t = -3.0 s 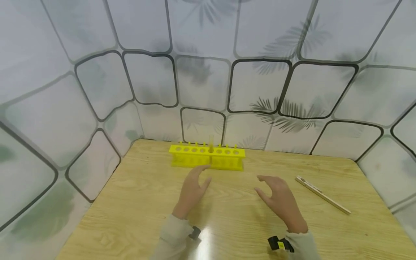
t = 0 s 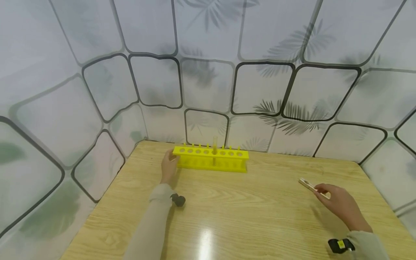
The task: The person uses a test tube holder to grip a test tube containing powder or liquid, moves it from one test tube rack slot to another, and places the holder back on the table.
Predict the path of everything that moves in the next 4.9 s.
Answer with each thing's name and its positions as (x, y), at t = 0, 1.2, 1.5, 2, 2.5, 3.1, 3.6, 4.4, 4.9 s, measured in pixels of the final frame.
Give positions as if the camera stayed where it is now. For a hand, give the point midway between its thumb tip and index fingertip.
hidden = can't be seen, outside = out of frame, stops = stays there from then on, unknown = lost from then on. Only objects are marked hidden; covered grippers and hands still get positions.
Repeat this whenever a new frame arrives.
right hand: (313, 191) (318, 192) (320, 194) stops

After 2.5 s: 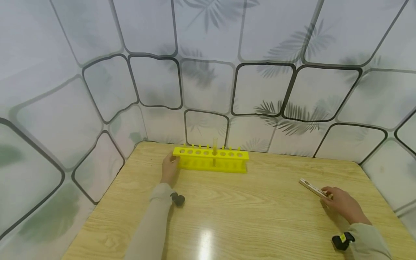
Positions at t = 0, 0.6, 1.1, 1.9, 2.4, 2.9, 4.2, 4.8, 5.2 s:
wooden test tube holder: (325, 196) (325, 196) (325, 196) (326, 196) (326, 195) (329, 194) (331, 174) (325, 165) (321, 159)
right hand: (320, 195) (320, 196) (320, 196) (320, 197) (321, 196) (324, 194) (323, 177) (317, 166) (314, 161)

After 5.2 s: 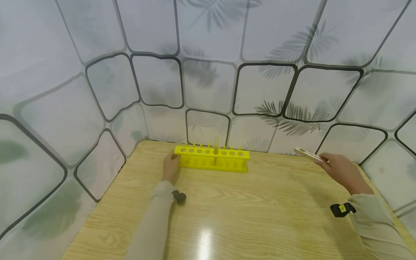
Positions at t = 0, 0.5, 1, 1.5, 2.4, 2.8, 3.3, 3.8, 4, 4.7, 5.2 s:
wooden test tube holder: (322, 160) (315, 155) (309, 151) (303, 146) (297, 145) (297, 145) (295, 145) (293, 145) (292, 145) (288, 142) (283, 140)
right hand: (315, 161) (309, 156) (304, 151) (298, 148) (292, 145) (291, 145) (290, 146) (288, 146) (287, 146) (283, 144) (279, 142)

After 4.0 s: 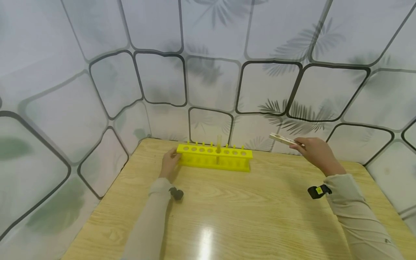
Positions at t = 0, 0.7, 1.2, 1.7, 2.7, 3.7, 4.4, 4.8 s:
wooden test tube holder: (296, 144) (292, 141) (287, 139) (282, 137) (266, 130) (254, 128) (246, 128) (244, 128)
right hand: (290, 145) (286, 144) (283, 141) (278, 139) (262, 132) (251, 130) (243, 130) (240, 131)

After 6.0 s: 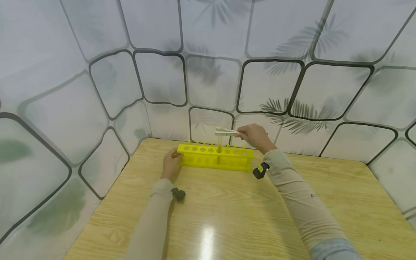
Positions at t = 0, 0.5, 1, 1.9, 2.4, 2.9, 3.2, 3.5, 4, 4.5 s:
wooden test tube holder: (240, 134) (240, 135) (239, 137) (239, 140) (239, 143) (239, 145) (238, 146) stops
right hand: (236, 136) (235, 138) (234, 139) (234, 143) (234, 145) (235, 149) stops

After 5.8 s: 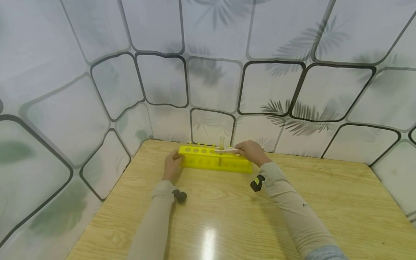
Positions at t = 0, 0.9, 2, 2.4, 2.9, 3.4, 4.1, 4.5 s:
wooden test tube holder: (239, 149) (238, 149) (239, 148) (240, 146) (240, 142) (241, 141) (242, 138) (242, 136)
glass test tube with brownish contents: (221, 151) (221, 151) (221, 149) (221, 147) (221, 144) (222, 142) (222, 139) (222, 137)
right hand: (233, 151) (231, 151) (232, 150) (233, 148) (233, 145) (234, 143) (235, 140) (235, 138)

